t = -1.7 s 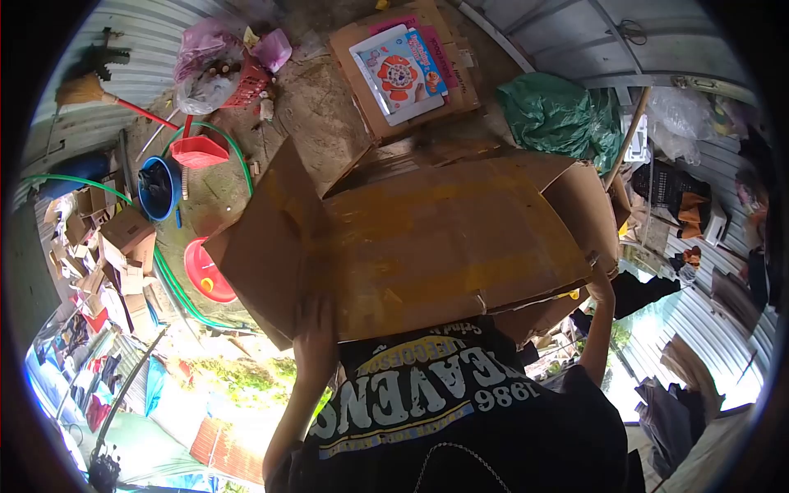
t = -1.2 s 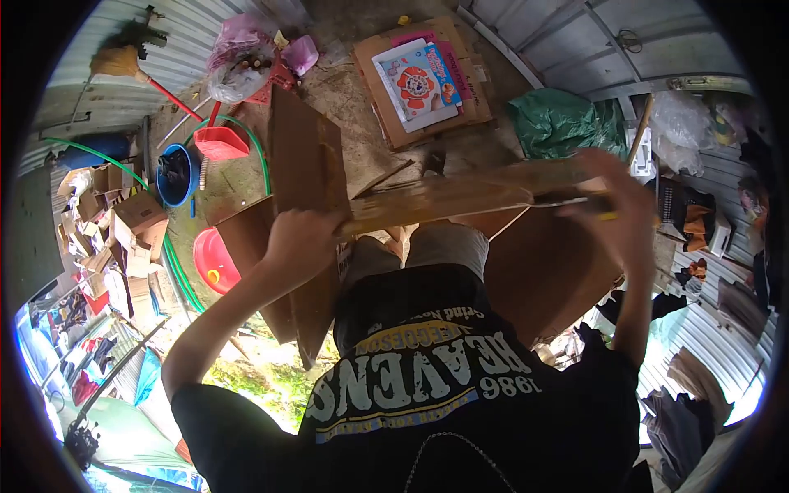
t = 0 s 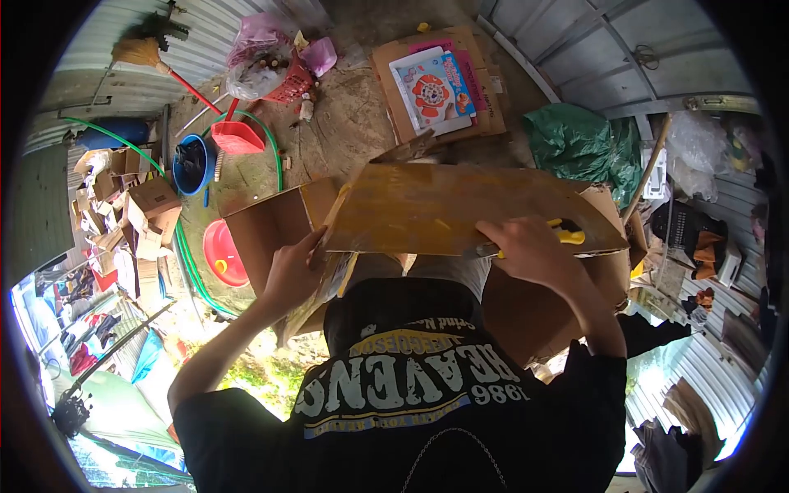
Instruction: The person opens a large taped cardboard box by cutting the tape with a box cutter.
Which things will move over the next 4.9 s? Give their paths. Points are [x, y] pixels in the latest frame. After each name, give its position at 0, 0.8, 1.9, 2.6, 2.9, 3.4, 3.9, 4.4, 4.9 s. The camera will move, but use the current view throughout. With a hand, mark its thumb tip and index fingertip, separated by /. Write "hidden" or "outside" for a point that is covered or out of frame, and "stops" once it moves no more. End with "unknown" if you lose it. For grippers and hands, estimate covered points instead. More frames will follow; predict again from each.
large cardboard box with yellow tape: [450, 216] [450, 187] [483, 116] [635, 142] [632, 257] [487, 351] [540, 358] [540, 345] [547, 306]
yellow box cutter: [552, 227] [538, 158] [575, 71] hidden hidden [387, 488] outside [449, 434] [305, 338]
left hand: [322, 256]/[323, 222] outside [103, 413]/[88, 424] [380, 110]/[374, 87] [528, 26]/outside [469, 214]/[523, 213] [613, 157]/[623, 149] [578, 400]/[577, 407] [485, 247]/[501, 237]
right hand: [501, 248]/[490, 225] [526, 196]/[524, 168] [547, 94]/[548, 70] unknown

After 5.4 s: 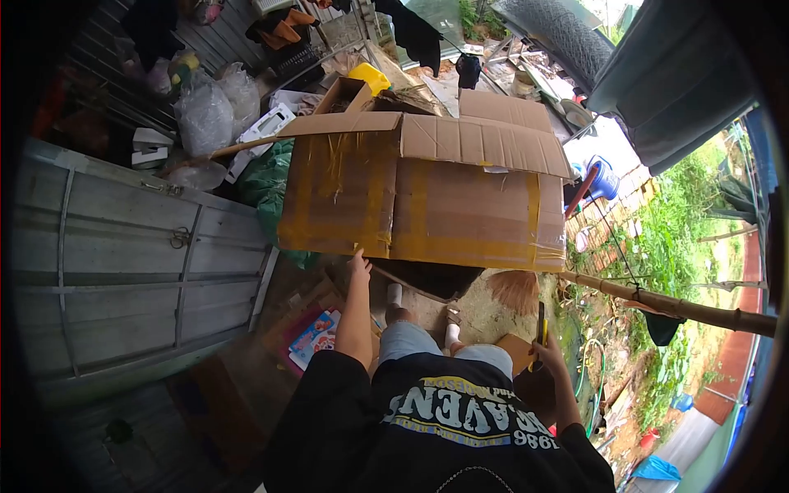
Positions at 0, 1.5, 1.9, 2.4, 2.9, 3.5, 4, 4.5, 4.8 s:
large cardboard box with yellow tape: [425, 191] [409, 192] [404, 185] [409, 190] [400, 193] [405, 193] [409, 194] [411, 196] [414, 200]
yellow box cutter: [541, 333] [420, 127] [413, 109] [416, 119] [409, 169] [388, 154] [384, 148] [382, 151] [379, 157]
left hand: [361, 245]/[359, 251] [338, 302]/[338, 299] [341, 302]/[342, 298] [326, 242]/[327, 256] [385, 150]/[373, 142] [382, 117]/[368, 134] [382, 115]/[367, 132] [379, 120]/[365, 136] [373, 125]/[362, 143]
right hand: [532, 345]/[538, 340] [418, 138]/[425, 133] [417, 114]/[421, 115] [416, 129]/[423, 128] [402, 178]/[412, 177] [388, 167]/[392, 166] [384, 160]/[389, 161] [378, 163]/[383, 163] [379, 169]/[383, 169]

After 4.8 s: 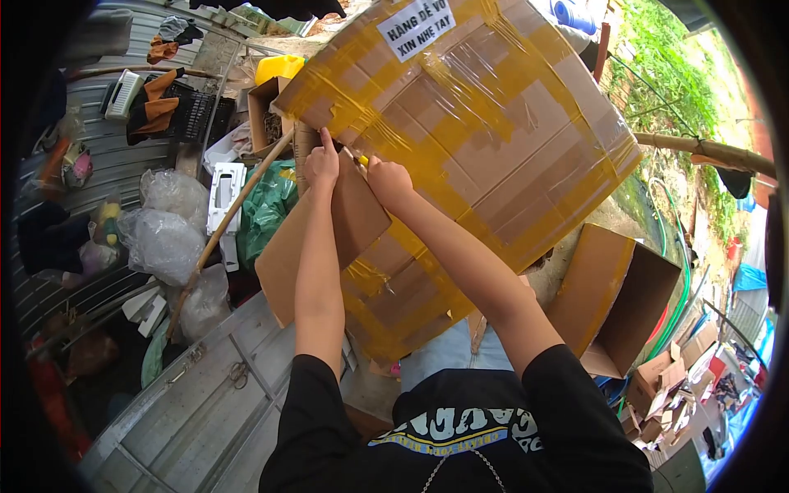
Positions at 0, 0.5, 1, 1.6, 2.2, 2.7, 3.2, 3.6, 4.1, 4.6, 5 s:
large cardboard box with yellow tape: [438, 179] [441, 185] [442, 193] [441, 201] [442, 214] [448, 216] [438, 208] [443, 206] [446, 217] [452, 227] [401, 256]
yellow box cutter: [362, 160] [374, 172] [385, 195] [448, 243] [446, 251] [472, 283] [483, 228] [476, 219] [498, 208] [459, 186] [421, 224]
left hand: [324, 129]/[327, 154] [323, 133]/[326, 158] [317, 138]/[320, 163] [323, 139]/[322, 162] [313, 165]/[316, 187] [398, 215]/[390, 218] [425, 207]/[425, 196] [384, 210]/[401, 189] [395, 206]/[400, 195] [340, 261]/[346, 248] [243, 370]/[235, 348]
right hand: [374, 175]/[378, 171] [387, 185]/[390, 182] [402, 208]/[405, 205] [455, 253]/[458, 248] [457, 263]/[460, 257] [475, 297]/[484, 292] [483, 247]/[493, 238] [482, 231]/[490, 224] [487, 223]/[495, 223] [458, 206]/[469, 199] [432, 239]/[433, 219]

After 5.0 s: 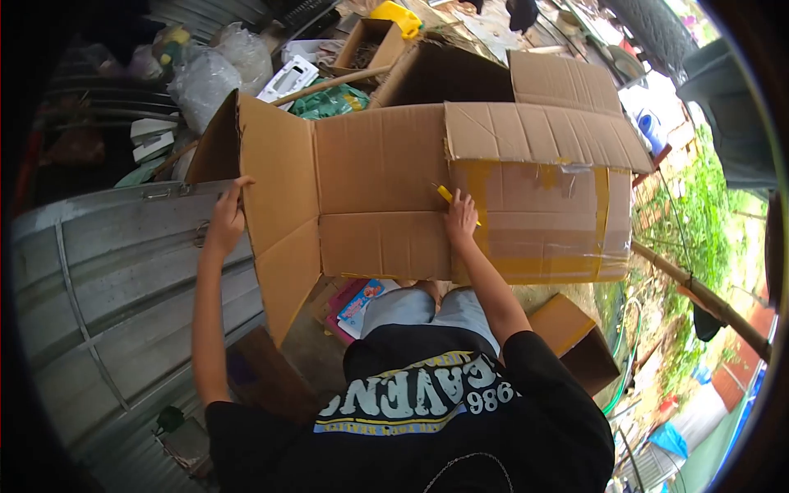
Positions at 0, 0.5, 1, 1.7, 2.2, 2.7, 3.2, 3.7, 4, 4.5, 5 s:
large cardboard box with yellow tape: [432, 197] [447, 202] [574, 203] [591, 199] [579, 196] [563, 191] [548, 174] [544, 178] [542, 181] [544, 182] [549, 183]
yellow box cutter: [446, 195] [535, 221] [746, 264] [764, 264] [756, 258] [592, 204] [524, 130] stops
left hand: [243, 206]/[253, 182] [363, 180]/[375, 159] [460, 226]/[454, 202] [498, 267]/[518, 247] [482, 284]/[496, 257] [502, 235]/[501, 215] [502, 135]/[501, 96] [501, 141]/[497, 113] [498, 140]/[495, 114] stops
right hand: [447, 212]/[458, 197] [534, 228]/[550, 215] [745, 272]/[748, 256] [762, 274]/[766, 271] [752, 266]/[757, 266] [586, 214]/[587, 216] [519, 141]/[528, 139] [515, 146]/[524, 143] [519, 146]/[527, 142] [515, 140]/[522, 136] [517, 141]/[521, 139]

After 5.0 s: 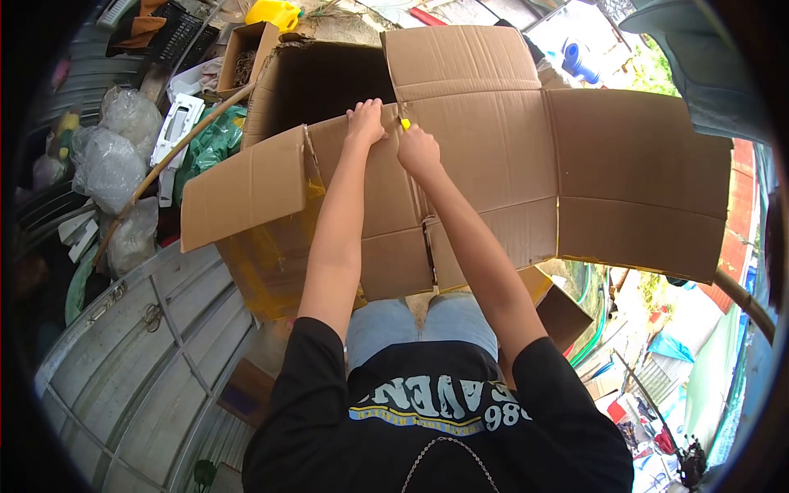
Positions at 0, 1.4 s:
yellow box cutter: [406, 124] [412, 174]
right hand: [407, 139]/[411, 135] [414, 188]/[419, 185]

